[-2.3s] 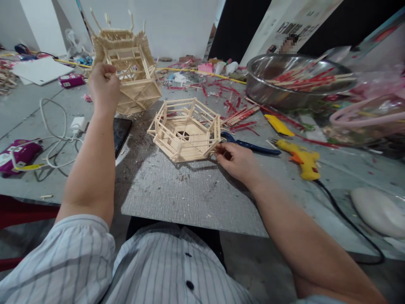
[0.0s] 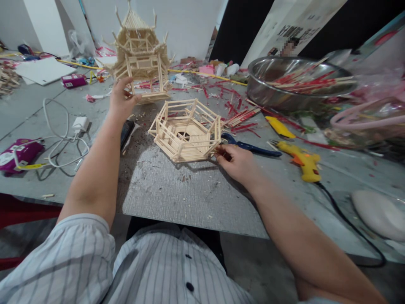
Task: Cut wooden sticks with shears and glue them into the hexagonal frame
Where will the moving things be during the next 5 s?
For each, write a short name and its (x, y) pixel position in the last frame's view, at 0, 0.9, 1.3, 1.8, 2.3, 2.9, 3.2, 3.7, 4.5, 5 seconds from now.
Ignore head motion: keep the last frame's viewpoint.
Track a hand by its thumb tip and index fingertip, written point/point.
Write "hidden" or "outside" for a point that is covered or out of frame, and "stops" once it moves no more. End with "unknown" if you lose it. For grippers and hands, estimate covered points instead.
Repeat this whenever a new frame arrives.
wooden stick pagoda model: (140, 60) (141, 59) (141, 58) (141, 61) (139, 61) (140, 62) (148, 62) (152, 64) (139, 65) (140, 67)
left hand: (141, 96)/(133, 79) (140, 97)/(135, 81) (143, 98)/(137, 82) (143, 100)/(139, 87) (144, 104)/(137, 85) (148, 107)/(148, 88) (151, 109)/(155, 91) (151, 113)/(158, 96) (148, 110)/(151, 95) (146, 111)/(147, 95)

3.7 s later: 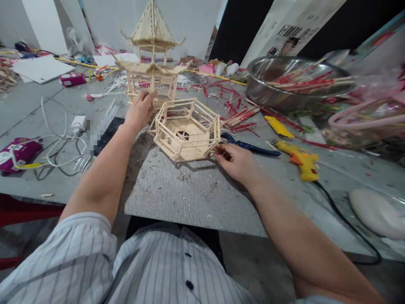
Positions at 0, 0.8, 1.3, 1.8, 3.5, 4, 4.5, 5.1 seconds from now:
wooden stick pagoda model: (153, 63) (139, 64) (140, 65) (138, 69) (138, 66) (136, 63) (134, 60) (134, 60)
left hand: (152, 112)/(158, 95) (148, 109)/(151, 94) (146, 110)/(147, 94) (143, 111)/(141, 99) (149, 117)/(149, 117) unknown
right hand: (215, 154)/(213, 151) (216, 154)/(213, 152) (216, 154)/(213, 151) (215, 154)/(213, 151) (211, 154)/(209, 149) (211, 154)/(209, 149) (209, 152)/(209, 147) (207, 153)/(210, 143)

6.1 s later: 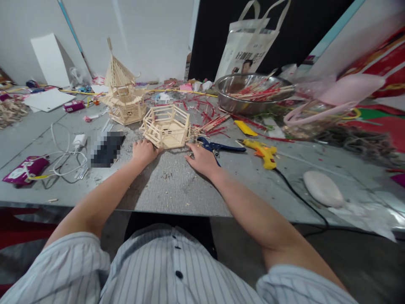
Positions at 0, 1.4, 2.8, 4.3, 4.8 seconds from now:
hexagonal wooden stick frame: (166, 127) (168, 116) stops
left hand: (162, 148)/(152, 147) (140, 135)/(139, 128) (165, 162)/(163, 153) (164, 161)/(165, 161) (163, 159)/(165, 155)
right hand: (187, 156)/(185, 145) (205, 144)/(204, 145) (219, 150)/(221, 146) unknown

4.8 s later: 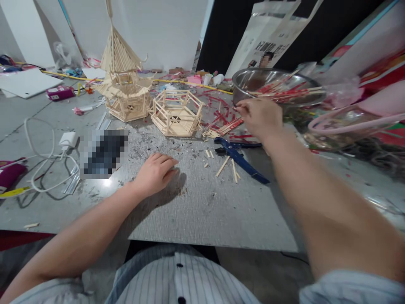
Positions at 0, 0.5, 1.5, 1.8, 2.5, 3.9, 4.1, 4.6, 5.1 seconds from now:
pair of wooden chopsticks: hidden (205, 156) (211, 157) (206, 155) (207, 154) (205, 155) (201, 153) (192, 158) (192, 163)
red and clear chopstick wrapper: hidden (203, 167) (209, 172) (201, 170) (196, 167) (152, 148) (151, 150) (158, 150) (158, 150)
left hand: (177, 170)/(178, 164) (180, 171)/(177, 178) (184, 174)/(183, 179) (180, 170)/(177, 177) (178, 169)/(174, 176) (137, 153)/(138, 150) (134, 153)/(137, 151) (174, 163)/(173, 160) (180, 174)/(178, 179)
right hand: (238, 111)/(234, 111) (207, 149)/(198, 151) (193, 168)/(183, 170) (213, 151)/(202, 155) (233, 138)/(226, 144) (226, 137)/(227, 141) (223, 138)/(225, 143) (211, 142)/(213, 147) (205, 152)/(203, 151)

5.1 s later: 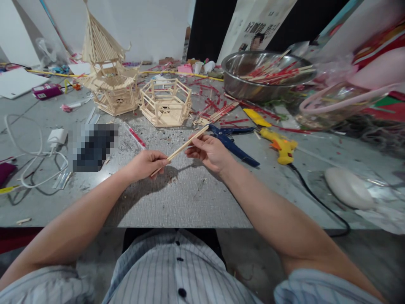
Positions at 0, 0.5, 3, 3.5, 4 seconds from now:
wooden stick pagoda model: (109, 69) (109, 69) hidden hidden (120, 71)

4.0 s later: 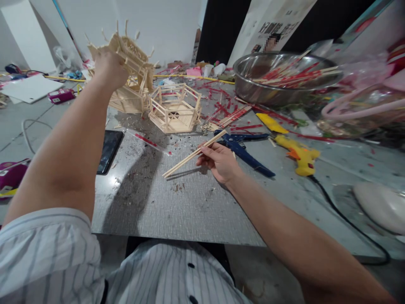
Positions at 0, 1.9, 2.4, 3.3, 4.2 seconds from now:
wooden stick pagoda model: (129, 76) (104, 84) (100, 79) stops
hexagonal wooden stick frame: (175, 110) (175, 110) (175, 110) (178, 104) (179, 85)
left hand: (128, 74)/(122, 66) (108, 70)/(102, 56) (169, 146)/(168, 136) (173, 135)/(171, 120) (167, 93)/(168, 87)

